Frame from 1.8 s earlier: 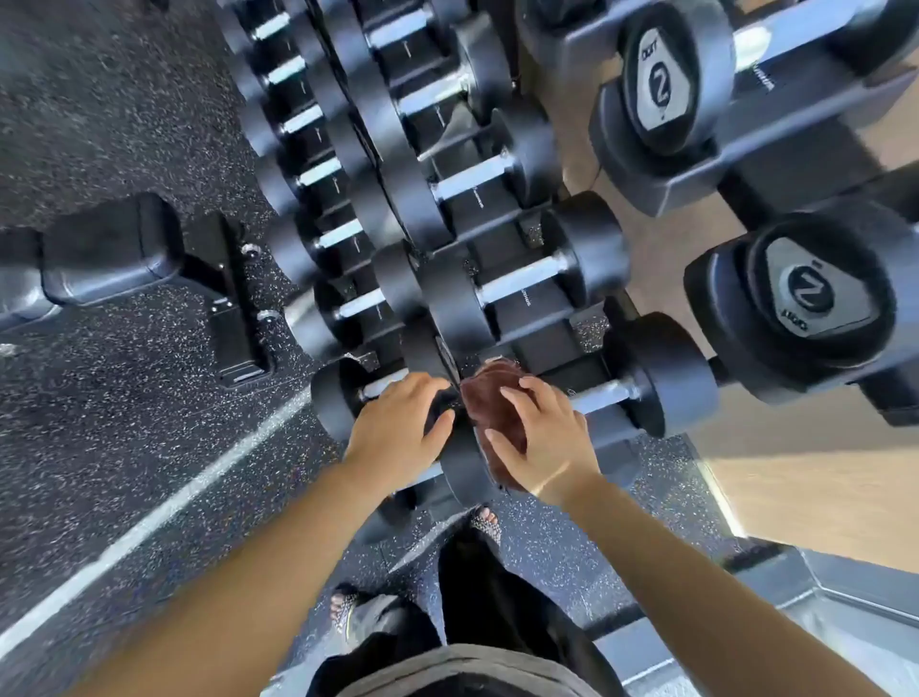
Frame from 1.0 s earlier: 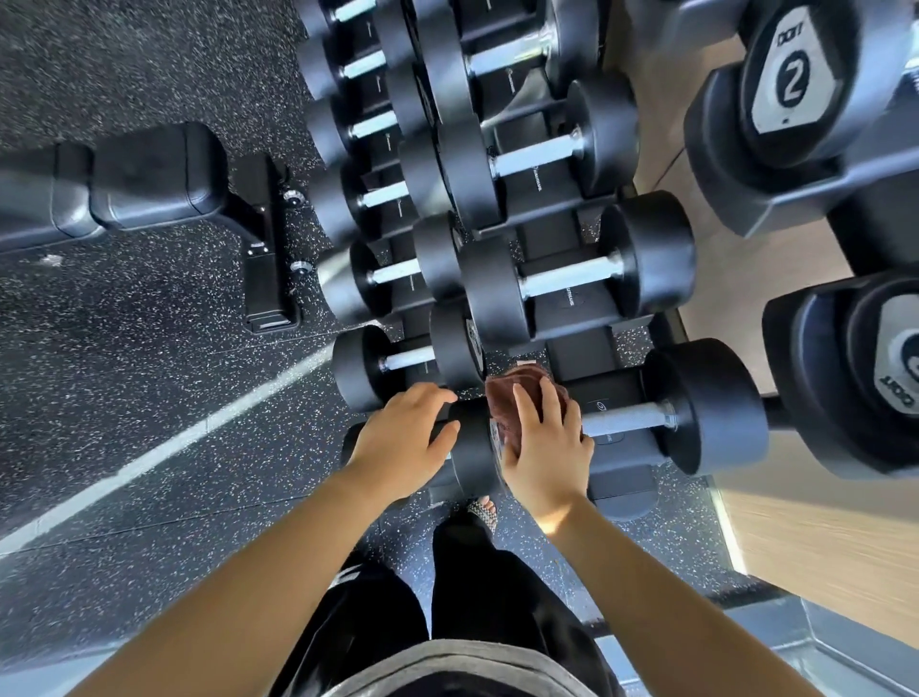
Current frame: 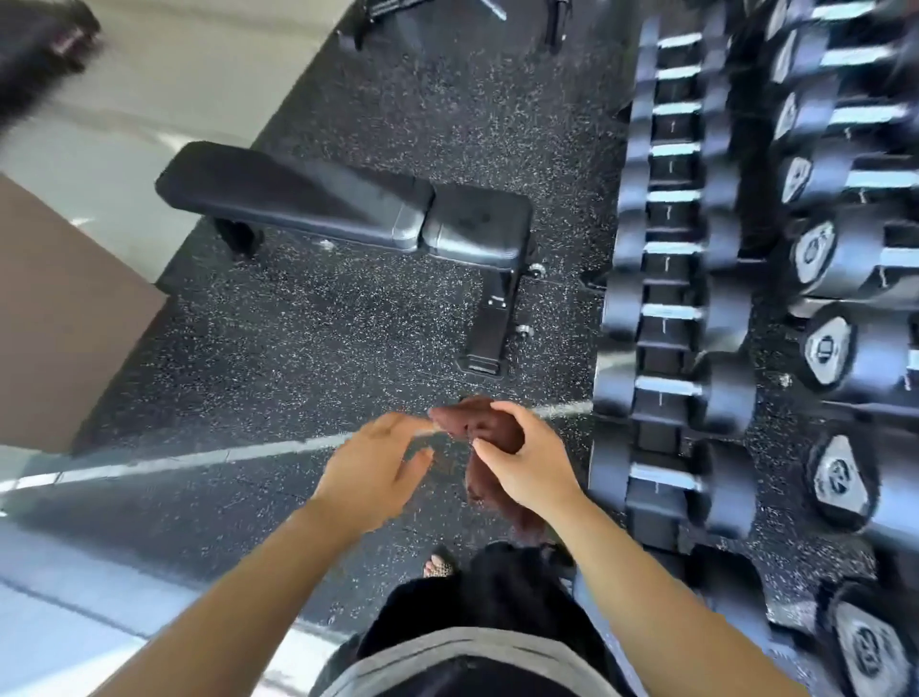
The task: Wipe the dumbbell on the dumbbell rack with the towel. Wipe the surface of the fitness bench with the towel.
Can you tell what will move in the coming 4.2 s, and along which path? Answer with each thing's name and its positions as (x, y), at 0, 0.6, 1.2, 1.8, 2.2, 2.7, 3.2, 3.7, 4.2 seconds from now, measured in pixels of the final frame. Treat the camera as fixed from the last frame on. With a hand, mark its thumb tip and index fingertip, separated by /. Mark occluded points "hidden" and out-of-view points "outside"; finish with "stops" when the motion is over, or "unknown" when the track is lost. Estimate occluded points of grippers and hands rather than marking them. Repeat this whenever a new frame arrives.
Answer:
reddish-brown towel: (494, 438) (491, 246) (500, 150) (514, 201) (514, 227) (517, 232) (509, 225) (510, 218) (505, 216)
left hand: (429, 446)/(430, 420) (440, 236)/(440, 225) (455, 136)/(461, 136) (484, 185)/(489, 185) (499, 221)/(504, 213) (498, 220)/(504, 212) (487, 217)/(494, 208) (486, 215)/(492, 206) (484, 213)/(488, 201)
right hand: (474, 442)/(486, 406) (478, 250)/(484, 227) (494, 150)/(493, 132) (509, 199)/(522, 190) (508, 223)/(523, 214) (515, 227)/(521, 221) (494, 229)/(515, 215) (494, 223)/(517, 211) (498, 218)/(508, 214)

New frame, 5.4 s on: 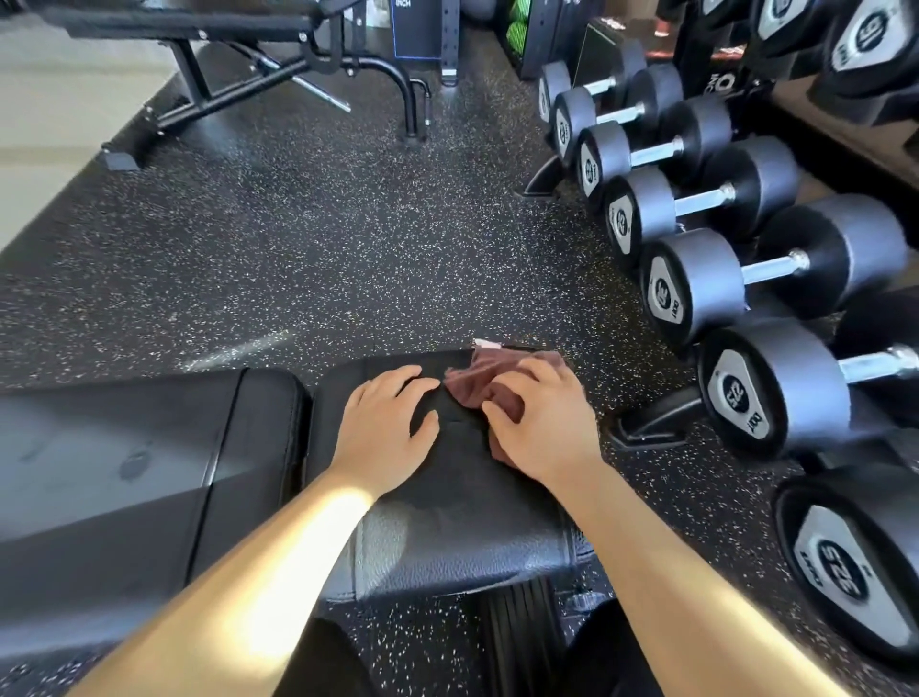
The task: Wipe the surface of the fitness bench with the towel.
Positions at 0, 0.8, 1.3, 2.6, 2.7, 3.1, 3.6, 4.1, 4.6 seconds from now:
reddish-brown towel: (500, 391) (445, 389) (386, 390) (441, 346) (408, 349) (416, 365) (333, 366) (339, 384) (326, 447)
left hand: (431, 414)/(434, 382) (314, 417)/(322, 390) (298, 416)/(300, 390) (326, 386)/(320, 378) (326, 386)/(318, 379) (315, 396)/(312, 384) (276, 396)/(273, 374) (277, 395)/(273, 371) (274, 412)/(277, 379)
right hand: (487, 402)/(492, 384) (428, 393)/(436, 379) (367, 403)/(379, 385) (429, 337)/(437, 333) (397, 344)/(404, 337) (402, 363)/(413, 356) (315, 375)/(326, 369) (316, 389)/(326, 380) (304, 458)/(315, 442)

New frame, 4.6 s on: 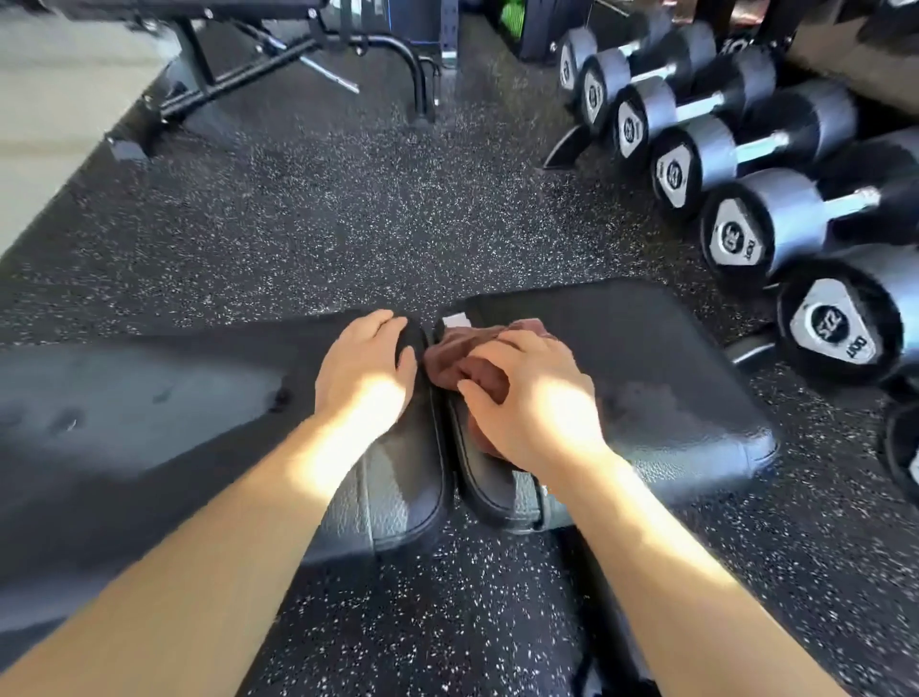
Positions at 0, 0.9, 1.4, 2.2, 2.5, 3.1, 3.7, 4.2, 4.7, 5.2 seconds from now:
reddish-brown towel: (482, 368) (619, 429) (634, 437) (617, 466) (532, 436) (506, 436) (371, 417) (360, 411) (349, 378) (345, 357)
left hand: (405, 346)/(398, 315) (528, 434)/(525, 400) (531, 444)/(528, 407) (500, 441)/(511, 410) (337, 438)/(342, 407) (337, 441)/(340, 400) (237, 438)/(241, 394) (247, 446)/(243, 396) (267, 410)/(261, 370) (282, 384)/(277, 353)
right hand: (466, 379)/(466, 366) (617, 438)/(618, 426) (612, 442)/(603, 437) (597, 485)/(600, 465) (525, 431)/(518, 408) (474, 455)/(491, 419) (342, 412)/(364, 408) (337, 405)/(348, 410) (324, 371)/(335, 363) (320, 354)/(330, 334)

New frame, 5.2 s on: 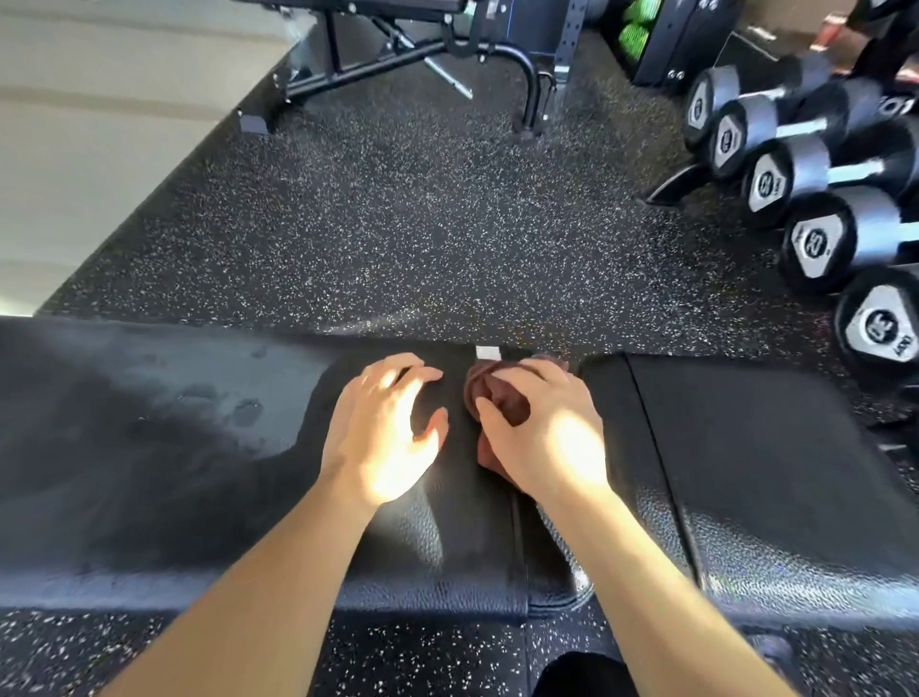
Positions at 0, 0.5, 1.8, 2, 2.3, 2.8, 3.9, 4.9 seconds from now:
reddish-brown towel: (504, 401) (496, 376) (478, 469) (480, 424) (452, 467) (457, 393) (489, 342) (442, 334)
left hand: (437, 413)/(432, 379) (439, 409)/(433, 376) (397, 445)/(409, 397) (393, 440)/(403, 400) (390, 443)/(400, 402) (388, 444)/(398, 410) (384, 390)/(392, 363) (293, 366)/(287, 342)
right hand: (484, 394)/(489, 373) (478, 368)/(481, 349) (451, 479)/(458, 454) (458, 414)/(471, 397) (422, 464)/(440, 444) (434, 383)/(449, 369) (471, 333)/(481, 323) (425, 329)/(436, 323)

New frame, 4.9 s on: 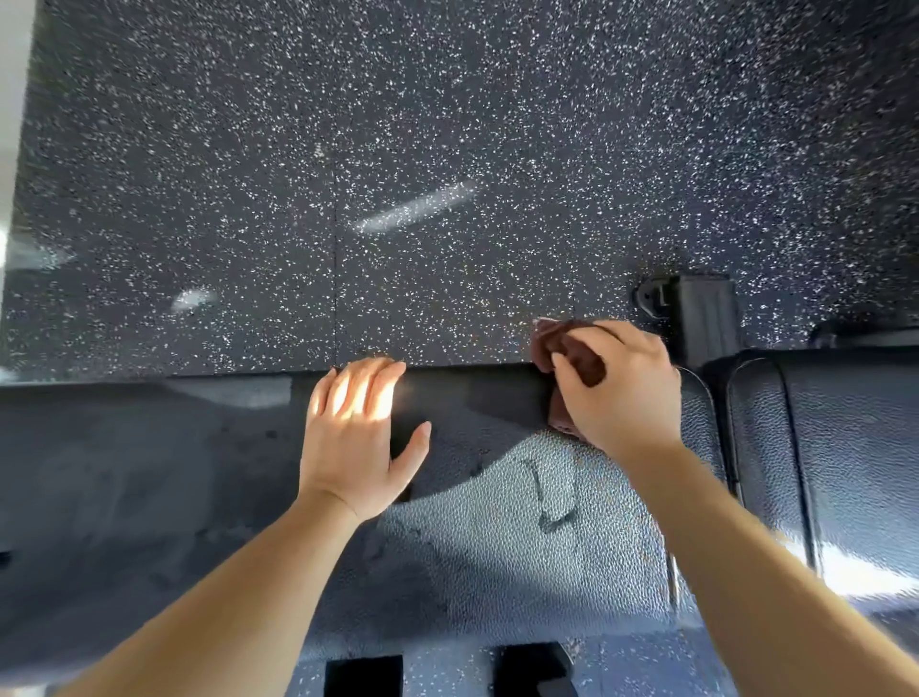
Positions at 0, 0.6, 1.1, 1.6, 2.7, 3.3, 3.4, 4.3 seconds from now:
reddish-brown towel: (577, 362) (483, 375) (514, 401) (490, 466) (498, 529) (484, 643) (497, 645) (490, 642)
left hand: (419, 417)/(393, 369) (418, 416)/(394, 369) (419, 421)/(394, 369) (419, 417)/(396, 367) (424, 557)/(417, 493) (422, 555)/(416, 498) (420, 556)/(417, 499) (339, 572)/(350, 524)
right hand: (558, 358)/(565, 341) (467, 382)/(467, 363) (496, 408)/(498, 386) (466, 496)/(467, 473) (490, 526)/(490, 508) (459, 653)/(458, 640) (476, 655)/(475, 644) (470, 644)/(469, 639)

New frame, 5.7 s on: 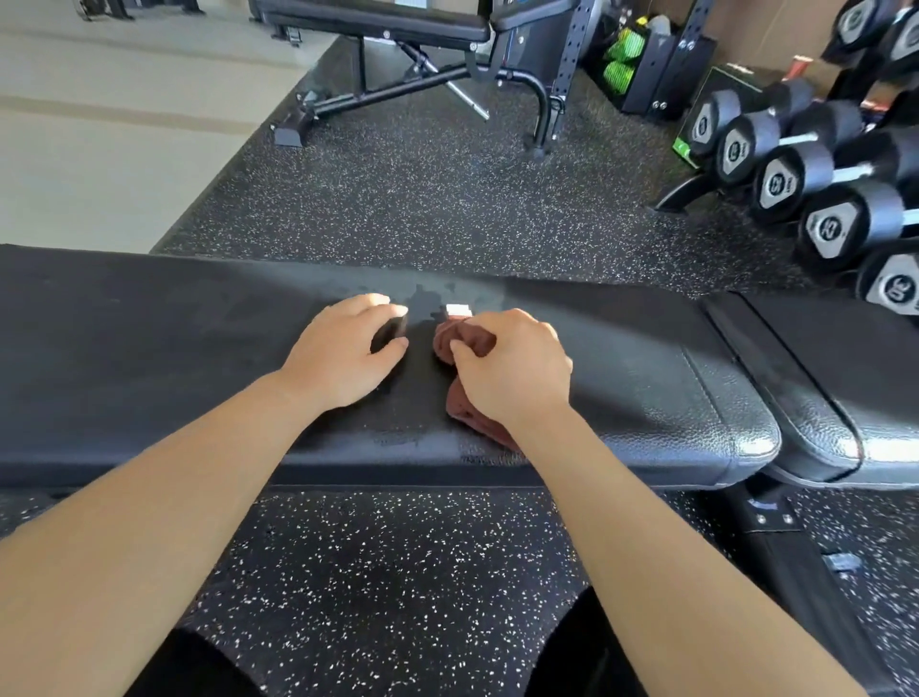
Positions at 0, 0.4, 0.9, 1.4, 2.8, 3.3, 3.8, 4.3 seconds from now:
reddish-brown towel: (471, 351) (468, 287) (467, 303) (474, 272) (371, 260) (325, 259) (317, 253) (312, 268)
left hand: (402, 337)/(403, 307) (398, 310)/(394, 282) (398, 309)/(393, 296) (399, 302)/(388, 289) (297, 270)/(287, 282) (245, 274)/(236, 286) (244, 276)/(242, 281) (227, 314)/(242, 290)
right hand: (459, 338)/(457, 334) (460, 277)/(460, 282) (452, 314)/(454, 308) (460, 271)/(462, 266) (356, 259)/(364, 259) (303, 272)/(311, 266) (296, 260)/(310, 252) (256, 302)/(310, 277)

